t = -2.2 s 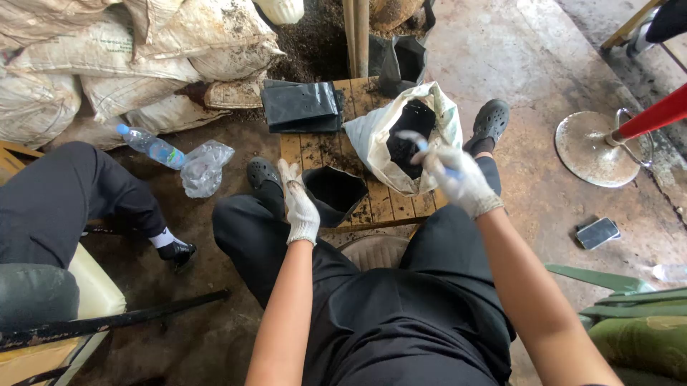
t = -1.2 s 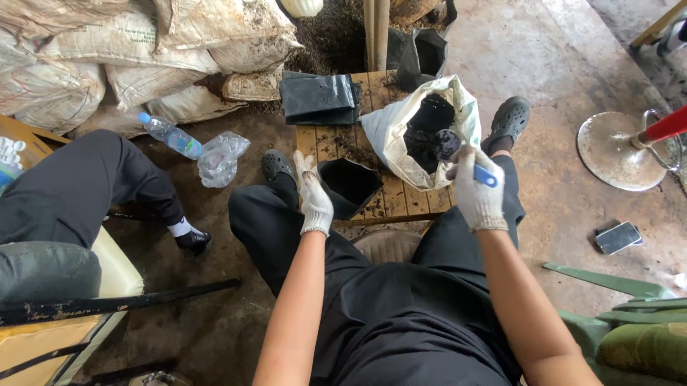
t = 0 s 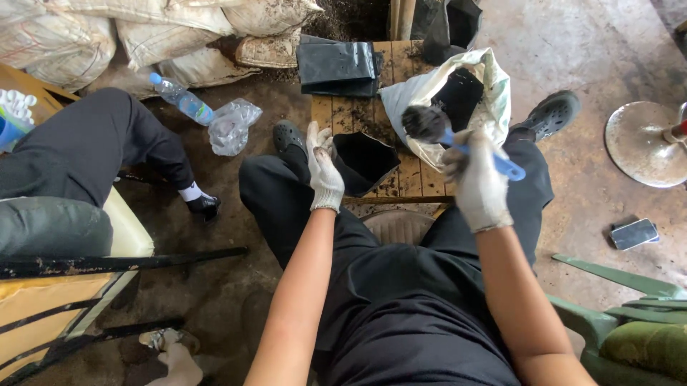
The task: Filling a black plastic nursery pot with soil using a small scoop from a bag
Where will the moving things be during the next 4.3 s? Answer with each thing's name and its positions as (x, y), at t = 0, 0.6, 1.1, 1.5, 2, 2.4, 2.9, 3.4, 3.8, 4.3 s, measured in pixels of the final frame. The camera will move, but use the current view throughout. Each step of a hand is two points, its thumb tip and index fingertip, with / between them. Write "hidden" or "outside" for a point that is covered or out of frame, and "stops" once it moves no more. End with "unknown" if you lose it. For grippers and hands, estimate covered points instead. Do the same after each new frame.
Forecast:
small scoop with blue handle: (453, 139) (379, 176) (401, 169) (392, 171) (395, 166) (388, 157) (387, 160) (397, 168) (398, 169) (402, 165)
left hand: (314, 145)/(308, 124) (298, 145)/(314, 127) (306, 146)/(313, 131) (311, 141)/(306, 125) (317, 146)/(323, 125) (323, 141)/(319, 122) (326, 144)/(327, 123) (325, 146)/(326, 126) (322, 153)/(325, 132) (341, 152)/(335, 135)
right hand: (468, 128)/(456, 140) (374, 183)/(369, 174) (406, 168)/(395, 170) (389, 165)/(381, 171) (396, 158)/(393, 161) (382, 150)/(377, 161) (384, 156)/(380, 160) (399, 159)/(393, 163) (415, 154)/(398, 164) (398, 158)/(390, 163)

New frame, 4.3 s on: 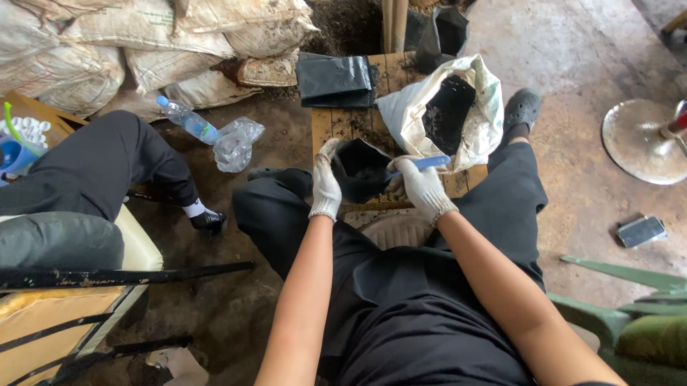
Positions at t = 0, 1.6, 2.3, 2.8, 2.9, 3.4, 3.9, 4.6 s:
small scoop with blue handle: (399, 168) (389, 181) (385, 160) (396, 156) (389, 167) (445, 133) (443, 133) hidden
left hand: (341, 161)/(334, 145) (321, 143)/(323, 133) (314, 143)/(322, 134) (317, 139)/(315, 135) (312, 142)/(314, 135) (315, 142)/(320, 137) (314, 149)/(319, 138) (315, 142)/(318, 133)
right hand: (395, 161)/(388, 167) (407, 183)/(406, 177) (410, 171)/(412, 186) (418, 177)/(413, 183) (412, 183)/(409, 185) (469, 157)/(462, 156) (443, 146)/(439, 135) (453, 117)/(459, 119)

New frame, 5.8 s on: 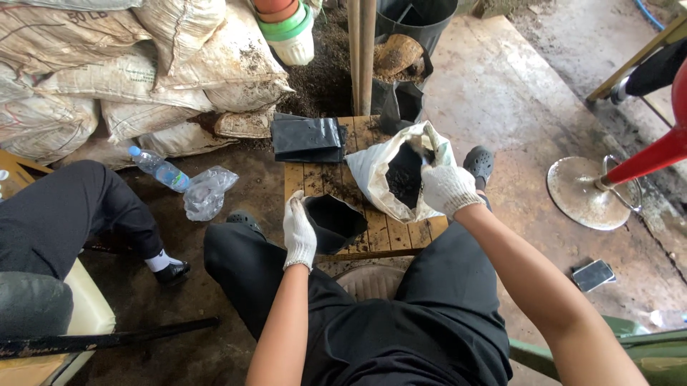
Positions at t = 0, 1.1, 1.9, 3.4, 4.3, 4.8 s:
right hand: (432, 181)/(438, 165) (427, 163)/(441, 165) (434, 182)/(436, 175) (427, 216)/(428, 190) (438, 177)/(429, 170) (440, 177)/(428, 182)

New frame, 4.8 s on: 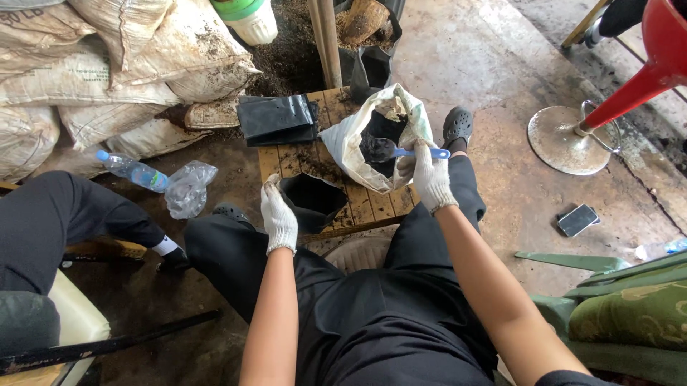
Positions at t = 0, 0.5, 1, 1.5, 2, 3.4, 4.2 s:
small scoop with blue handle: (404, 152) (418, 145) (430, 134) (398, 155) (334, 202) (336, 208) (337, 208)
left hand: (268, 181)/(275, 175) (267, 185)/(273, 177) (260, 189)/(263, 179) (266, 185)/(274, 176) (262, 185)/(269, 175) (274, 199)/(272, 179) (263, 199)/(264, 174)
right hand: (411, 142)/(400, 149) (436, 136)/(426, 139) (456, 125)/(442, 129) (419, 144)/(407, 150) (342, 208)/(329, 205) (350, 204)/(342, 205) (353, 201)/(342, 200)

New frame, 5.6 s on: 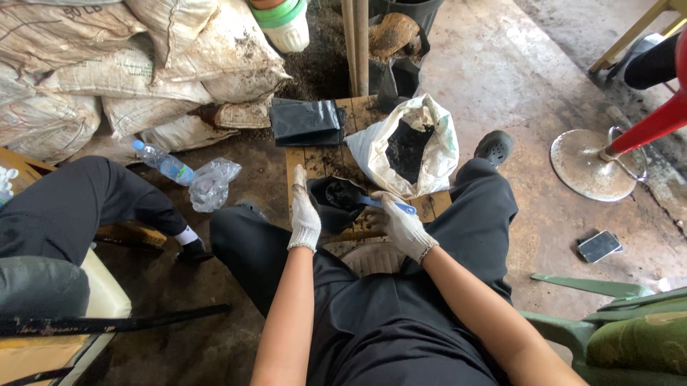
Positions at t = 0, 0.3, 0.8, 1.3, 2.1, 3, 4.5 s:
small scoop with blue handle: (367, 200) (362, 200) (354, 195) (354, 201) (369, 204) (443, 157) (434, 165)
left hand: (303, 196)/(299, 176) (302, 200)/(300, 180) (298, 197)/(297, 175) (304, 196)/(298, 177) (302, 198)/(300, 178) (296, 181)/(292, 168) (297, 183)/(293, 171)
right hand: (383, 195)/(374, 195) (376, 193)/(367, 193) (360, 187)/(352, 187) (359, 193)/(353, 195) (378, 193)/(372, 199) (473, 158)/(450, 155) (464, 162)/(442, 158)

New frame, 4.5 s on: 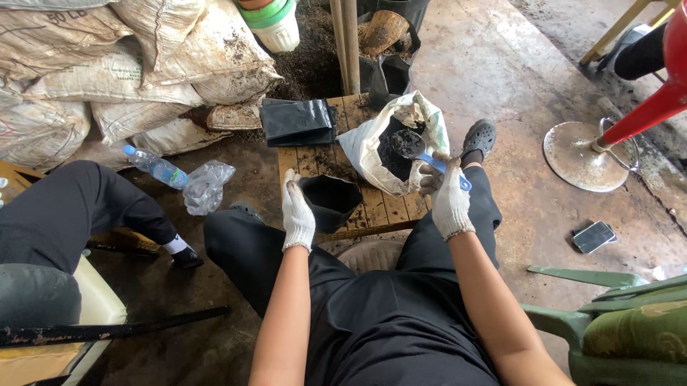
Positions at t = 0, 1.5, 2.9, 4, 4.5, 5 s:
small scoop with blue handle: (427, 159) (347, 204) (360, 196) (353, 194) (359, 200) (357, 203)
right hand: (456, 155)/(435, 152) (352, 217)/(343, 207) (366, 193)/(359, 193) (360, 189)/(351, 187) (367, 194)/(359, 195) (369, 193)/(360, 194)

